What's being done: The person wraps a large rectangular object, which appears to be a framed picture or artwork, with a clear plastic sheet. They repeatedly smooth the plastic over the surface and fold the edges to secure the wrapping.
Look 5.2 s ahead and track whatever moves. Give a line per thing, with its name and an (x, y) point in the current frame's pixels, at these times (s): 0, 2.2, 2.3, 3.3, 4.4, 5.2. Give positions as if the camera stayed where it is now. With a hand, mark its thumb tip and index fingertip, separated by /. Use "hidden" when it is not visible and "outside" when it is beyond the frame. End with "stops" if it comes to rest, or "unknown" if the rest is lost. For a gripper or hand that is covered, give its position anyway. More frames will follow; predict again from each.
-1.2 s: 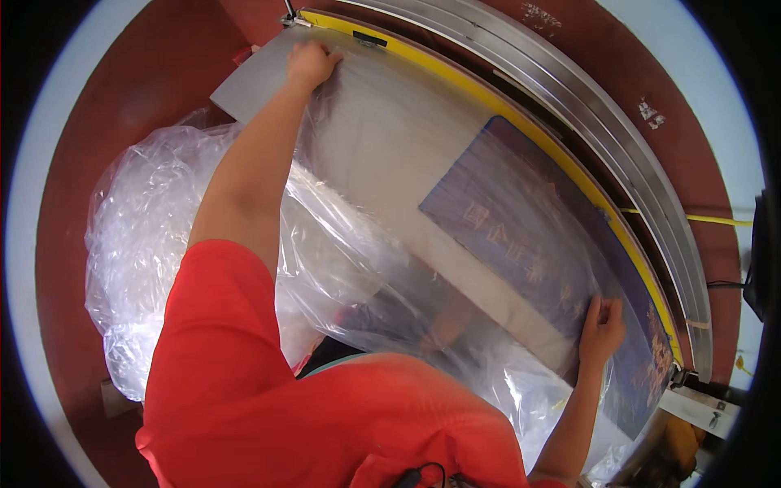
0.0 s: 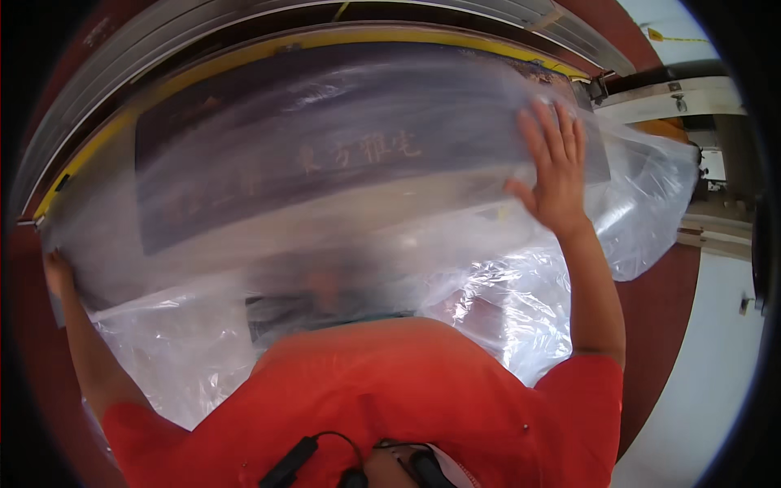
clear plastic sheet: (360, 213) (328, 171) (327, 172) (375, 209) (342, 222) (233, 269)
left hand: (55, 249)/(54, 255) (53, 183)/(59, 179) (52, 183)/(58, 179) (356, 82)/(348, 88) (62, 238)/(60, 241) (65, 225)/(63, 230)
right hand: (561, 157)/(574, 130) (528, 48)/(528, 56) (524, 49)/(526, 56) (432, 89)/(437, 88) (564, 136)/(576, 123) (473, 36)/(472, 30)

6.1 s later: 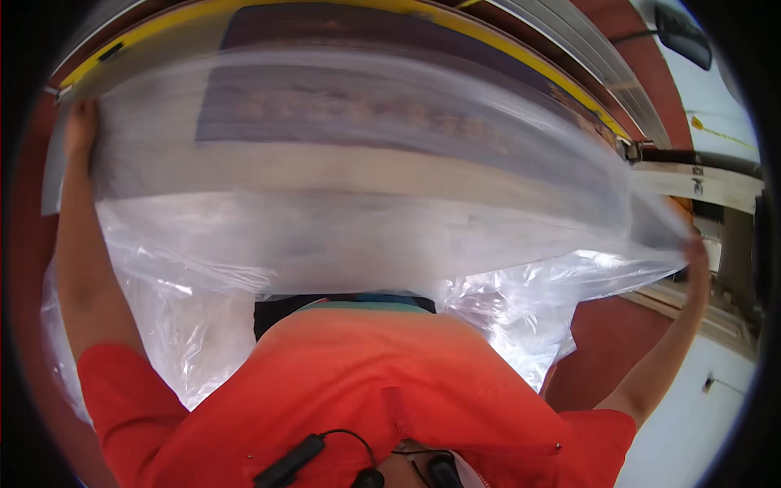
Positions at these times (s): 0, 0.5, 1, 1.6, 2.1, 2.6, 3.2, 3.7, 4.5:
clear plastic sheet: (366, 189) (410, 184) (415, 183) (399, 161) (375, 139) (385, 140) (412, 165) (445, 191) (453, 166)
left hand: (91, 98)/(86, 102) (76, 120)/(73, 125) (51, 153)/(54, 147) (70, 100)/(67, 106) (85, 68)/(87, 76) (92, 57)/(100, 56) (280, 3)/(270, 4) (267, 47)/(264, 51) (76, 90)/(71, 95)
right hand: (689, 243)/(689, 244) (577, 173)/(594, 155) (559, 115)/(563, 110) (583, 117)/(582, 122) (585, 93)/(580, 105) (592, 94)/(580, 97) (527, 84)/(522, 84) (485, 113)/(495, 110) (676, 206)/(697, 188)

